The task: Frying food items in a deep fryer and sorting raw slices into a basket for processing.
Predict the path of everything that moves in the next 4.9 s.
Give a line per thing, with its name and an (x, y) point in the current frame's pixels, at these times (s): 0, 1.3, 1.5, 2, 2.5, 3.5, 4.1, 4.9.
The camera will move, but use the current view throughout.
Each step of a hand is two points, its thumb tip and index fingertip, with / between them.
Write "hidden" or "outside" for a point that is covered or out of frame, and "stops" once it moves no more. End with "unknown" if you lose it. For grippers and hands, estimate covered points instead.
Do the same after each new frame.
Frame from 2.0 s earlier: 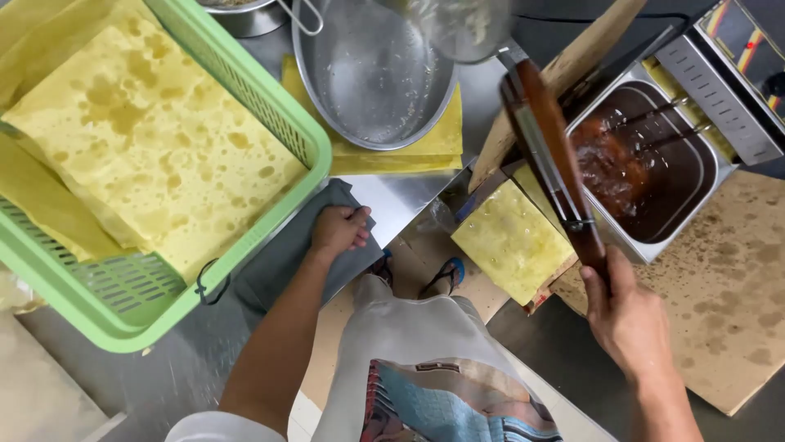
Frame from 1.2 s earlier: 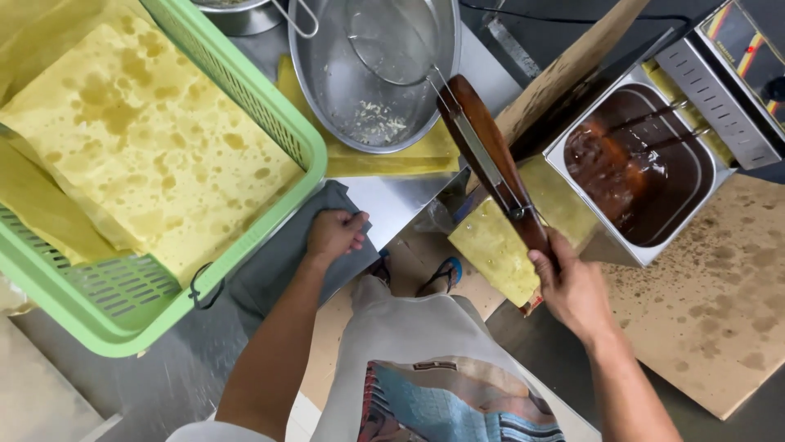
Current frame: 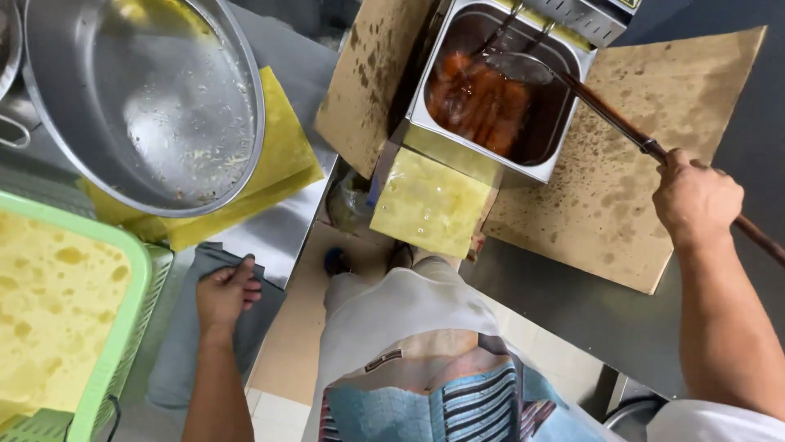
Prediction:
mesh skimmer with long wooden handle: (632, 133) (615, 135) (595, 149) (549, 162) (571, 171) (558, 163) (570, 174) (617, 158)
right hand: (664, 167)/(673, 171) (643, 174)/(649, 174) (624, 179)/(628, 166) (577, 183)/(578, 173) (618, 213)/(611, 201) (594, 180)/(591, 177) (608, 212)/(602, 204) (637, 170)/(672, 191)

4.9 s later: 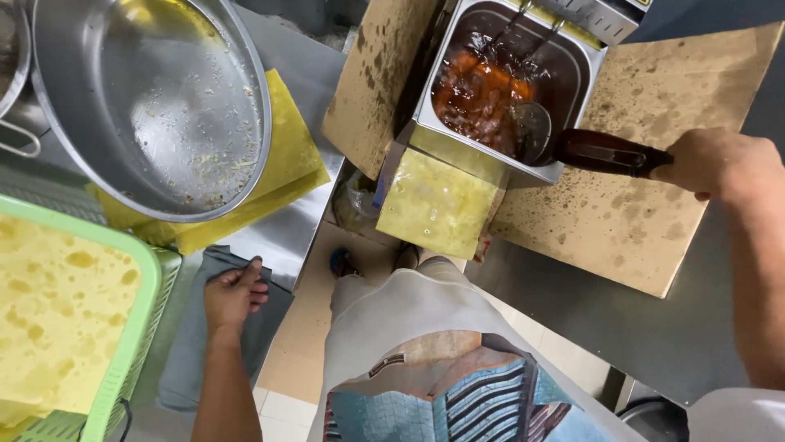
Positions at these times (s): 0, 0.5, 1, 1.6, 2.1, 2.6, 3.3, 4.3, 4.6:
mesh skimmer with long wooden handle: (626, 157) (557, 158) (533, 183) (635, 165) (653, 138) (570, 163) (633, 133) (550, 163) (551, 174)
right hand: (646, 170)/(682, 192) (595, 175)/(591, 175) (556, 217)/(555, 214) (647, 217)/(669, 204) (679, 179)/(696, 163) (602, 193)/(603, 179) (664, 175)/(672, 151) (568, 194)/(574, 185) (577, 216)/(575, 207)

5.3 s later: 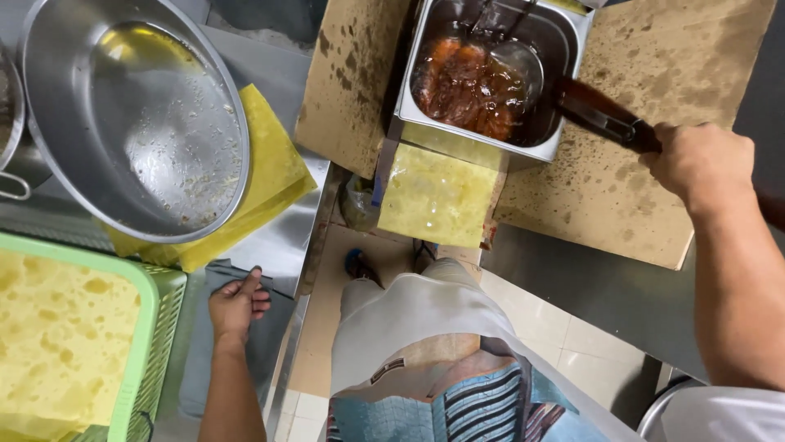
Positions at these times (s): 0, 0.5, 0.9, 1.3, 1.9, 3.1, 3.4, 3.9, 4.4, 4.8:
mesh skimmer with long wooden handle: (617, 125) (569, 145) (546, 160) (534, 207) (563, 188) (558, 207) (563, 205) (551, 164) (515, 162) (523, 184)
right hand: (642, 156)/(661, 146) (598, 171)/(606, 169) (585, 201)/(581, 187) (543, 253)/(544, 262) (574, 238)/(586, 217) (557, 253)/(556, 259) (552, 251)/(555, 259) (566, 202)/(583, 202) (537, 205)/(541, 212) (520, 240)/(528, 240)

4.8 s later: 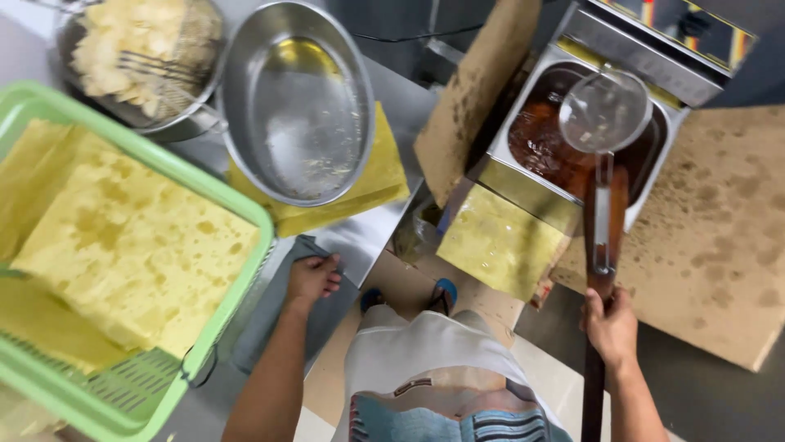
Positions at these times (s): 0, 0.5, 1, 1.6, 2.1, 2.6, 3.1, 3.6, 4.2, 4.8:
mesh skimmer with long wooden handle: (604, 239) (593, 240) (504, 220) (408, 216) (383, 210) (333, 183) (392, 213) (405, 199) (461, 126) (661, 167)
stainless steel basin: (296, 103) (296, 103) (296, 103) (296, 103) (296, 103) (296, 103) (296, 103) (296, 102) (314, 82) outside
left hand: (339, 260)/(336, 269) (336, 256)/(336, 270) (334, 263)/(330, 275) (331, 265)/(330, 278) (339, 265)/(340, 272) (335, 266)/(335, 275) (302, 213)/(306, 219) (303, 182)/(298, 203) (285, 160)/(284, 166) outside/(348, 7)
right hand: (591, 291)/(597, 295) (585, 290)/(583, 307) (510, 293)/(528, 284) (443, 281)/(454, 256) (416, 270)/(418, 243) (368, 289)/(382, 237) (416, 333)/(418, 301) (444, 330)/(441, 293) (525, 268)/(509, 230) (647, 308)/(640, 326)

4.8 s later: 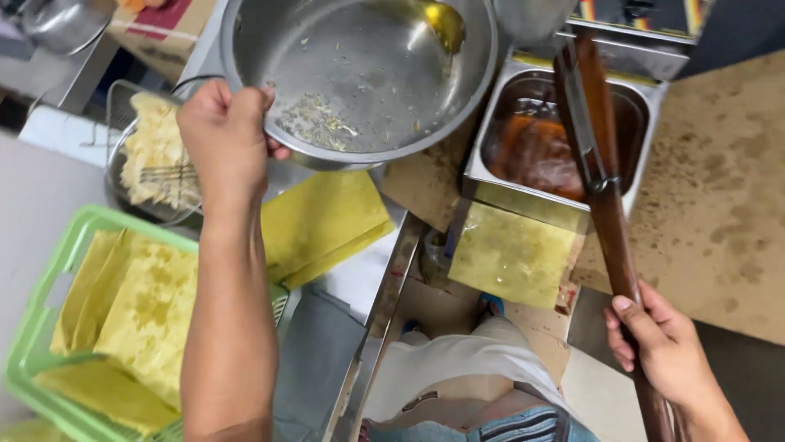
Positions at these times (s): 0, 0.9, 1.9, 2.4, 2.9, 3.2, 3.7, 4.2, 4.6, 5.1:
mesh skimmer with long wooden handle: (596, 160) (608, 246) (571, 259) (564, 265) stops
stainless steel basin: (359, 61) (534, 101) (539, 126) (542, 132) (547, 129) (552, 129) (557, 128) (558, 128) (562, 128) (566, 129)
left hand: (262, 93)/(245, 119) (532, 57)/(511, 57) (544, 108)/(534, 104) (540, 124)/(539, 121) (559, 129)/(553, 118) (570, 131)/(564, 117) (569, 134)/(574, 126) (574, 133)/(576, 132) (580, 139)/(579, 133) (582, 141)/(586, 138)
right hand: (618, 300)/(616, 320) (633, 372)/(611, 351) (591, 378)/(576, 358) (577, 382)/(564, 370) stops

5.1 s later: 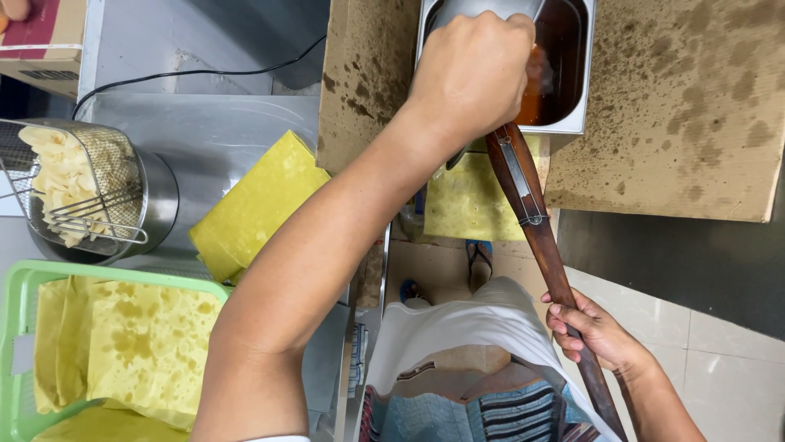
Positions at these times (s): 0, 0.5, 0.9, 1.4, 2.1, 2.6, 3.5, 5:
mesh skimmer with long wooden handle: (524, 196) (524, 196) (524, 196) (525, 196) (524, 196) (525, 195) (525, 195) (567, 174)
stainless steel basin: (485, 49) (487, 48) (487, 47) (487, 47) (484, 47) (481, 48) (464, 46) (194, 157)
left hand: (498, 60)/(503, 54) (496, 60)/(501, 57) (496, 60)/(501, 57) (496, 58)/(503, 55) (494, 63)/(499, 56) (493, 62)/(492, 57) (481, 71)/(474, 55) (227, 222)/(234, 240)
right hand: (552, 308)/(541, 301) (551, 307)/(542, 301) (551, 308)/(541, 301) (550, 308)/(540, 301) (551, 308)/(541, 302) (552, 307)/(542, 301) (554, 306)/(544, 300) (623, 287)/(599, 275)

